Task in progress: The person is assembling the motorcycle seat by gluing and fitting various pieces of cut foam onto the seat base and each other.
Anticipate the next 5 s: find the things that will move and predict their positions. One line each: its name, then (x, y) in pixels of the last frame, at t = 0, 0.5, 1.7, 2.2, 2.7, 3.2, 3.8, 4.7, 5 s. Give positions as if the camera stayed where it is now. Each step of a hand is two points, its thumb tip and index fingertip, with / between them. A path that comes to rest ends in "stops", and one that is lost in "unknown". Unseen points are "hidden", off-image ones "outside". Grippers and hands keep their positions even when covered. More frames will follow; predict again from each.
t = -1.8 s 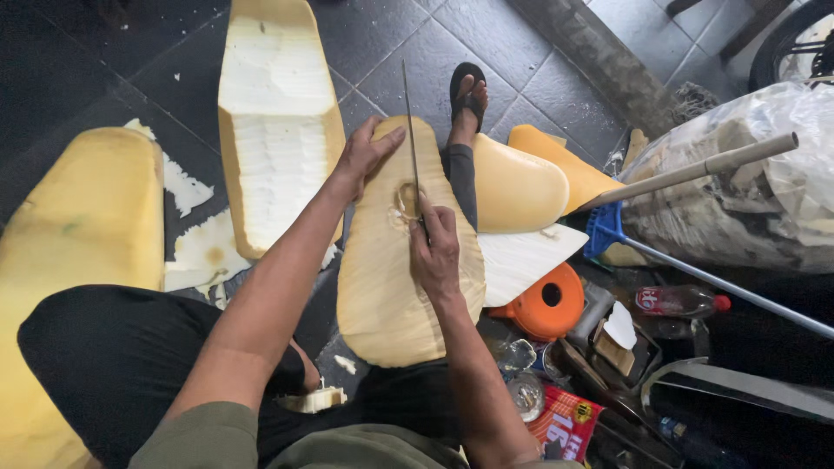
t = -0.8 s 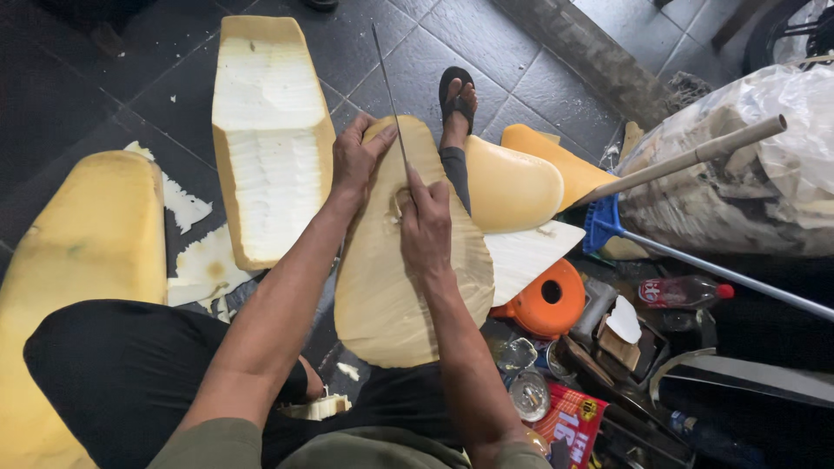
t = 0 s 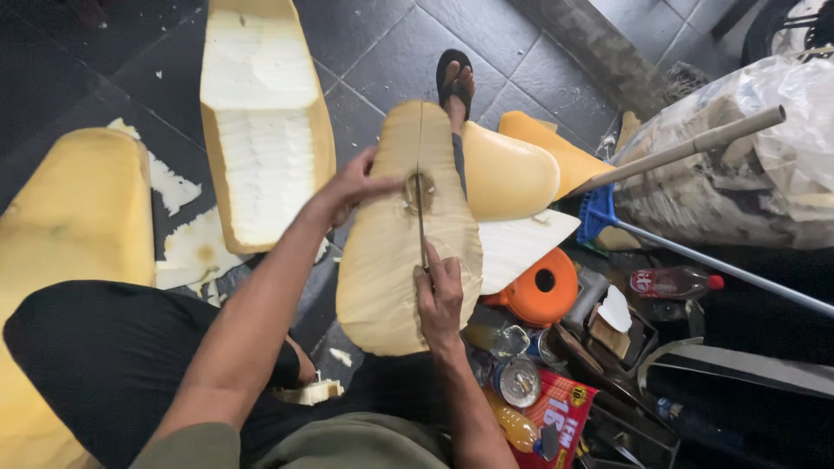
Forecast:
long knife with black handle: (421, 215) (416, 173) (409, 237) (413, 284) (416, 251) (404, 241) (460, 221) (384, 183) (384, 183)
tan foam half with orange underside: (450, 234) (466, 240) (439, 217) (425, 210) (438, 219) (418, 222) (361, 274) stops
tan tapered foam half: (380, 241) (380, 239) (372, 228) (360, 216) (378, 212) (345, 182) (259, 173) (306, 214) (229, 184)
left hand: (414, 191)/(397, 168) (411, 175)/(403, 148) (404, 213)/(388, 193) (376, 192)/(360, 172) (382, 253)/(369, 228) (348, 200)/(329, 179) (255, 198)/(254, 170) (289, 226)/(293, 220) (203, 176)/(198, 164)
right hand: (421, 277)/(428, 247) (425, 227)/(423, 193) (415, 282)/(414, 253) (422, 335)/(422, 308) (417, 284)/(418, 262) (412, 308)/(414, 282) (453, 289)/(460, 263) (369, 262)/(367, 247) (373, 247)/(379, 236)

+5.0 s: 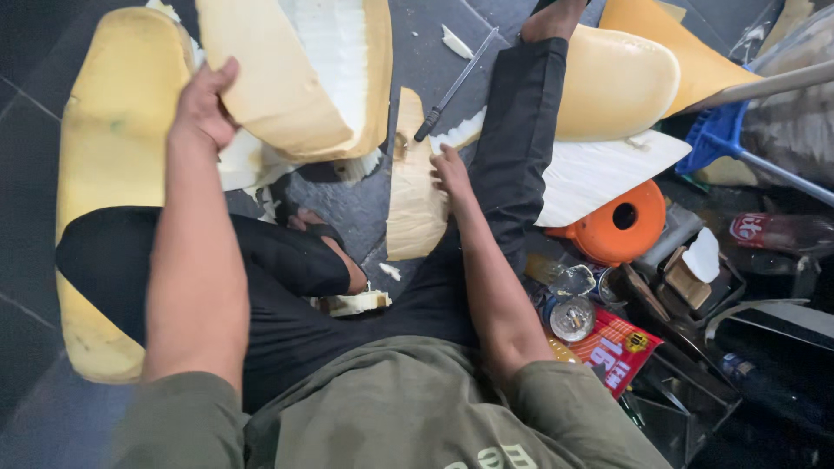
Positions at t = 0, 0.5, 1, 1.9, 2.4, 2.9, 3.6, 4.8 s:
tan foam half with orange underside: (414, 185) (401, 189) (382, 75) (421, 80) (369, 56) (375, 79) (375, 83) (370, 109)
tan tapered foam half: (274, 72) (199, 105) (195, 139) stops
left hand: (241, 60)/(236, 44) (196, 109)/(172, 88) (341, 107)/(338, 86) (350, 37)/(340, 5) (363, 44)/(363, 10) (368, 59)/(369, 27) (366, 57)/(366, 29) unknown
right hand: (430, 157)/(438, 143) (400, 175)/(406, 167) (391, 111)/(386, 103) (430, 104)/(431, 95) (380, 72)/(380, 61) (393, 126)/(385, 149) (373, 146)/(368, 171) (359, 171)/(342, 177)

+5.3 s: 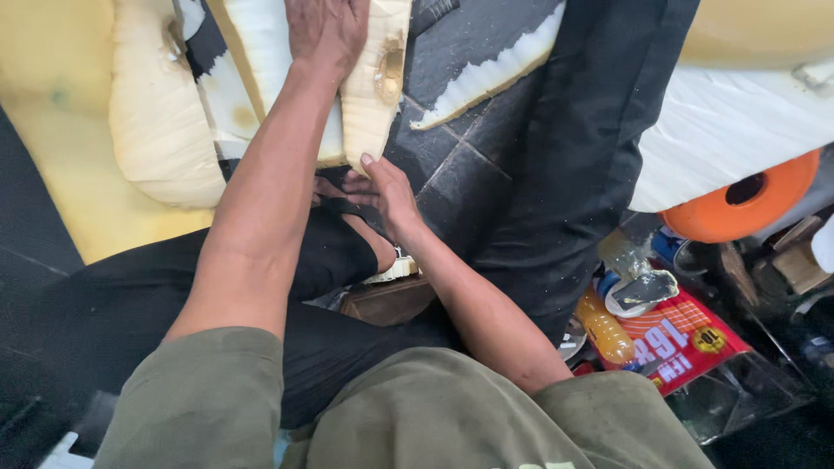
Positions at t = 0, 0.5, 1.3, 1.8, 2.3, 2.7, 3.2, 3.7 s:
tan foam half with orange underside: (375, 39) (380, 30) outside outside outside outside outside outside
right hand: (362, 160)/(349, 162) (365, 156)/(349, 164) outside outside outside outside outside outside

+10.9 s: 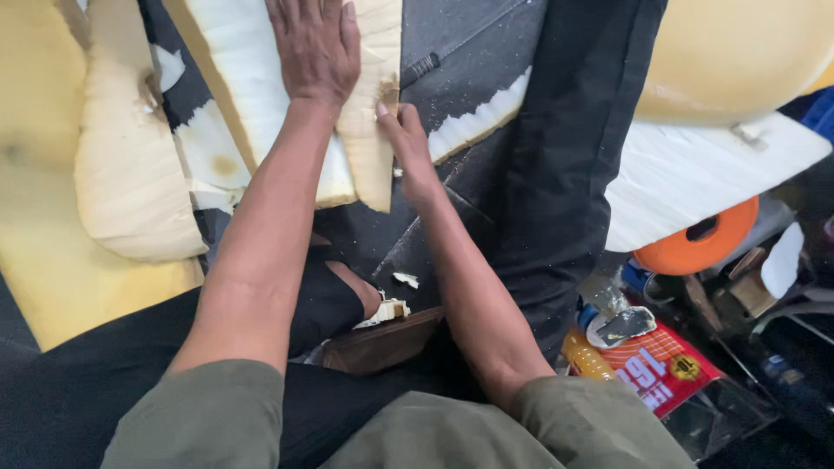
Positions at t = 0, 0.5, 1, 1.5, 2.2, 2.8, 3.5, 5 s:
tan foam half with orange underside: (367, 59) (374, 51) (365, 49) (362, 25) (358, 73) (338, 94) (299, 76) (299, 76)
plastic glue bottle with blue neck: hidden (605, 285) (605, 285) (605, 285) (605, 285) (605, 285) (611, 306) (129, 306)
glue-crusted dark spreader: (625, 324) (625, 324) (625, 324) (625, 324) hidden hidden (614, 314) (405, 224)
left hand: (356, 3)/outside (363, 10)/outside outside outside (376, 44)/outside (318, 149)/(291, 73) (246, 102)/(187, 63) (245, 336)/(203, 274)
right hand: (381, 108)/(383, 123) (336, 167)/(364, 116) (361, 162)/(380, 108) (363, 170)/(377, 119) (363, 187)/(398, 145) (367, 281)/(350, 232) (590, 298)/(645, 295) (395, 233)/(387, 192)

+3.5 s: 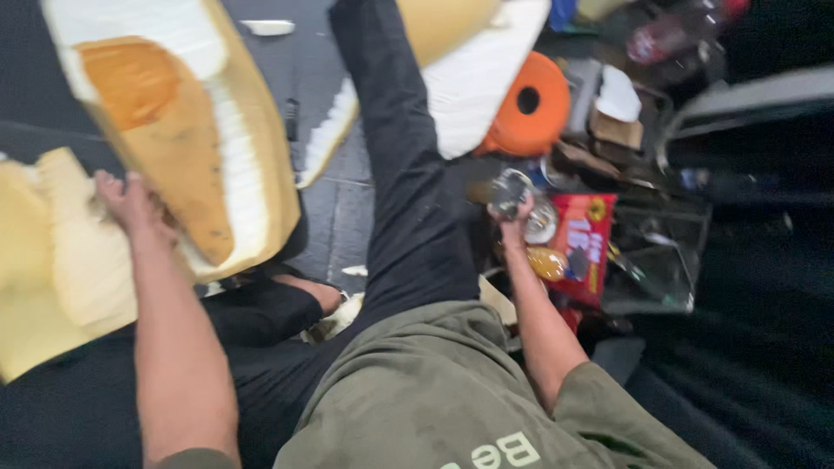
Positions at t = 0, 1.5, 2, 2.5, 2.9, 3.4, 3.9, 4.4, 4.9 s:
plastic glue bottle with blue neck: (495, 193) (34, 249) (15, 243) (43, 251) (51, 235) (30, 231) (9, 227) (50, 257) (28, 248)
glue-crusted dark spreader: (511, 202) (235, 162) (216, 180) (194, 174) (222, 219) (219, 238) (227, 215) (148, 121) (186, 214)
left hand: (126, 160)/(80, 155) (129, 256)/(77, 213) (122, 254)/(75, 201) (144, 246)/(63, 232) (127, 213)/(63, 217) unknown
right hand: (481, 199)/(520, 173) (235, 174)/(231, 161) (222, 194)/(207, 185) (216, 190)/(197, 184) (234, 196)/(222, 197) (235, 222)/(231, 230) (246, 203)/(241, 199) (171, 139)/(172, 143) (192, 201)/(196, 204)

